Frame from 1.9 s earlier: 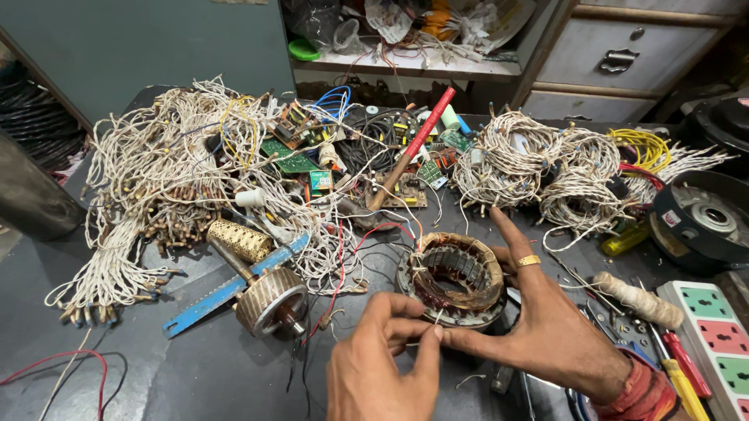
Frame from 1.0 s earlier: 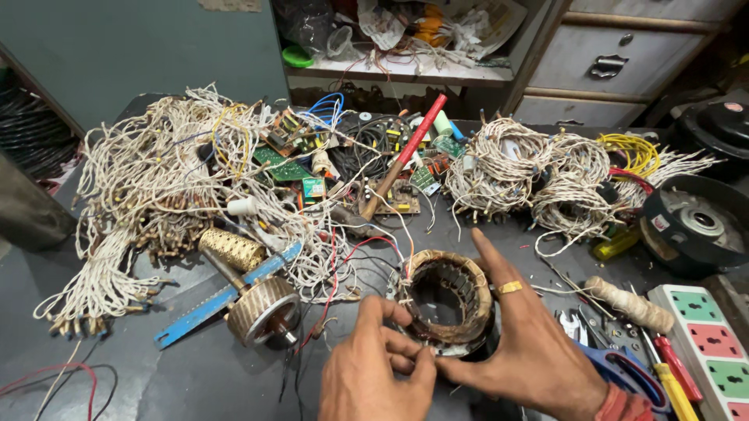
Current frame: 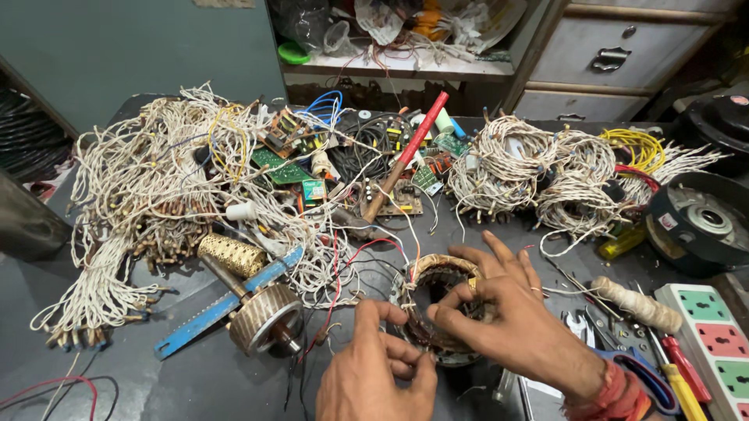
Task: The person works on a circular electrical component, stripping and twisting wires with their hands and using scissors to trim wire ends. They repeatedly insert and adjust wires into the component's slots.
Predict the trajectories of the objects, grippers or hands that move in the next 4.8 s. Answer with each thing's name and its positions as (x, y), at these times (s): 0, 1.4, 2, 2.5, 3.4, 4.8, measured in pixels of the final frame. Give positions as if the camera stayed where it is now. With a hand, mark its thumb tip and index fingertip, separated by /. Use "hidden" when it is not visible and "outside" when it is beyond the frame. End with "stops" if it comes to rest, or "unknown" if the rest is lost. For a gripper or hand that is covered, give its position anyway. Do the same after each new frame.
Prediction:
short white binding thread: (426, 344) (435, 343) (438, 323) (440, 318) (441, 314) (437, 321)
left hand: (430, 360)/(396, 313) (453, 392)/(407, 367) (427, 350)/(408, 357) (412, 352)/(402, 375) (449, 351)/(441, 329) (433, 324)/(433, 321)
right hand: (444, 323)/(447, 315) (444, 314)/(449, 304) (451, 303)/(450, 293) (454, 292)/(457, 285) (454, 299)/(456, 288) (448, 328)/(439, 316)

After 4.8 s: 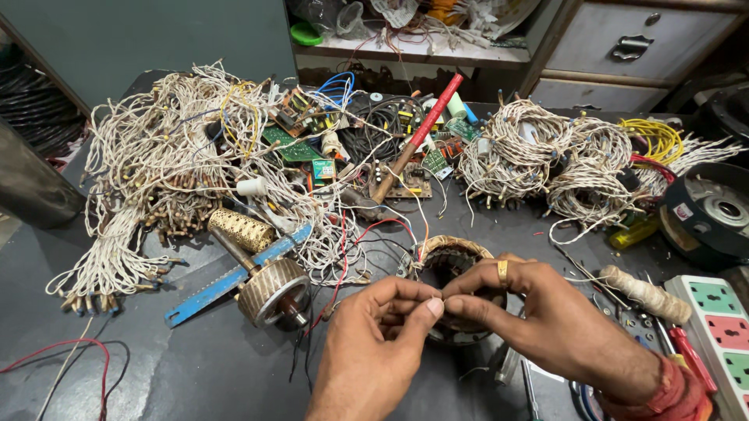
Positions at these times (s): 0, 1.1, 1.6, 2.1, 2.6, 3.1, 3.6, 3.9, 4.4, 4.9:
left hand: (438, 306)/(438, 303) (429, 307)/(423, 297) (426, 305)/(424, 290) (428, 305)/(426, 287) (429, 306)/(425, 283) (418, 316)/(424, 299) (427, 304)/(421, 299) (431, 300)/(417, 302) (423, 303)/(413, 302) (410, 312)/(405, 305)
right hand: (453, 310)/(445, 299) (447, 318)/(434, 272) (446, 316)/(442, 268) (450, 301)/(435, 283) (445, 320)/(436, 268) (449, 315)/(445, 269) (453, 307)/(452, 277) (455, 326)/(449, 302) (463, 311)/(464, 302) (468, 299)/(467, 288)

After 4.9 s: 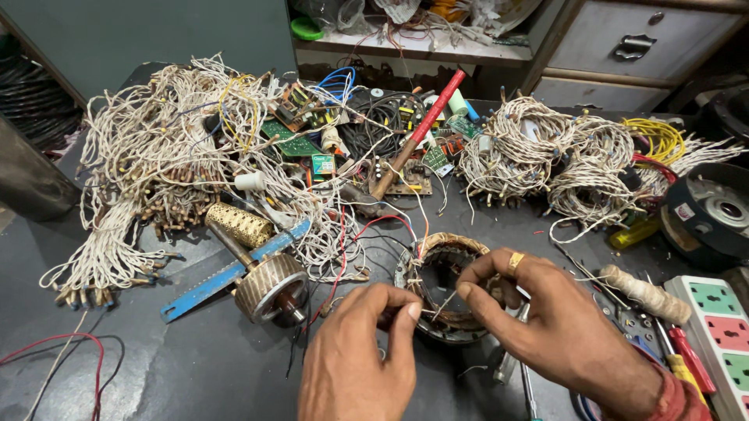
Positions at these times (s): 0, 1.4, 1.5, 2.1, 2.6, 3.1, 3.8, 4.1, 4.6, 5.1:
short white binding thread: (439, 309) (443, 299) (443, 296) (442, 302) (443, 300) (439, 304) (450, 299) stops
left hand: (409, 309)/(404, 303) (428, 300)/(432, 293) (426, 300)/(434, 291) (426, 296)/(435, 289) (439, 320)/(404, 349) (423, 307)/(424, 300) (453, 314)/(449, 302) (447, 315)/(433, 275) (443, 302)/(436, 290) (444, 300)/(437, 291)
right hand: (467, 298)/(467, 286) (453, 289)/(448, 278) (456, 289)/(449, 280) (455, 295)/(456, 281) (448, 290)/(449, 265) (448, 290)/(451, 265) (461, 289)/(460, 258) (456, 286)/(455, 254) (465, 295)/(470, 261) (459, 308)/(442, 285)

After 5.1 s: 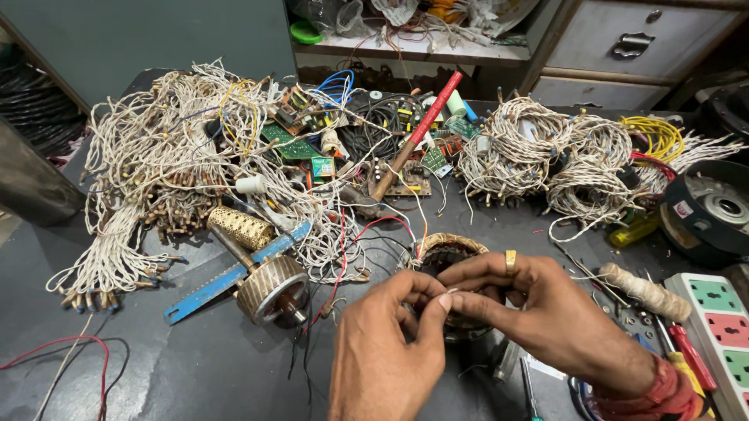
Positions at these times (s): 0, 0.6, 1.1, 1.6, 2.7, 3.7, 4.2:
short white binding thread: (449, 294) (448, 296) (442, 293) (454, 284) (438, 300) (434, 309) (444, 310)
left hand: (443, 299)/(437, 290) (441, 302)/(432, 295) (438, 311)/(427, 266) (440, 308)/(435, 282) (432, 310)/(429, 292) (427, 308)/(422, 295) (426, 311)/(417, 320)
right hand: (460, 308)/(443, 285) (457, 304)/(443, 296) (456, 299)/(446, 285) (480, 298)/(469, 284) (451, 302)/(445, 284) (447, 316)/(446, 305) (459, 318)/(458, 308)

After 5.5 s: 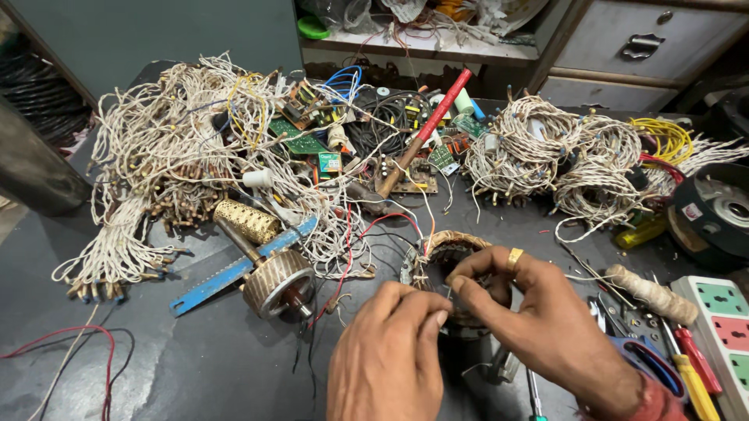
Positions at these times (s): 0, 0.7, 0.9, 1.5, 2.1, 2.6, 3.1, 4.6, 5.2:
short white binding thread: (448, 297) (439, 309) (435, 313) (437, 315) (442, 309) (445, 307) (444, 307) (454, 313) (448, 309)
left hand: (435, 318)/(440, 304) (419, 299)/(410, 288) (417, 297)/(411, 276) (424, 300)/(423, 265) (426, 311)/(438, 277) (426, 310)/(427, 291) (425, 315)/(432, 290) (438, 308)/(424, 301) (421, 301)/(409, 288)
right hand: (462, 291)/(455, 282) (456, 290)/(449, 278) (453, 291)/(447, 281) (464, 305)/(448, 245) (477, 305)/(459, 237) (482, 306)/(461, 243) (472, 305)/(457, 270) (474, 331)/(459, 286) (482, 339)/(460, 302)

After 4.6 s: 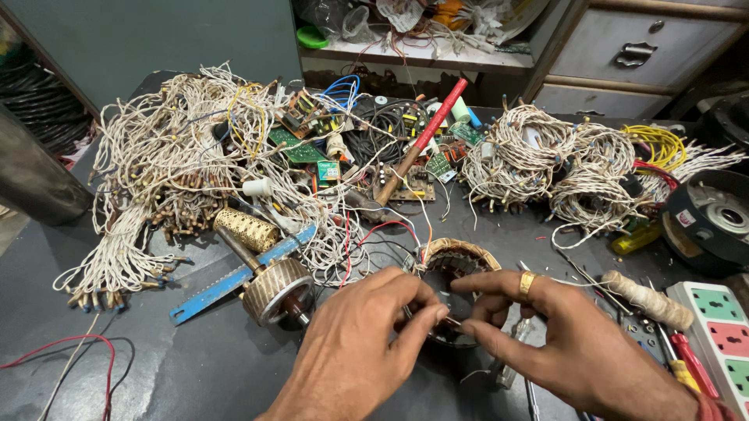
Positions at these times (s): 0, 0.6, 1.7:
left hand: (436, 315)/(422, 308) (419, 309)/(408, 295) (427, 300)/(411, 295)
right hand: (472, 337)/(457, 293) (480, 346)/(458, 309) (474, 309)/(463, 275)

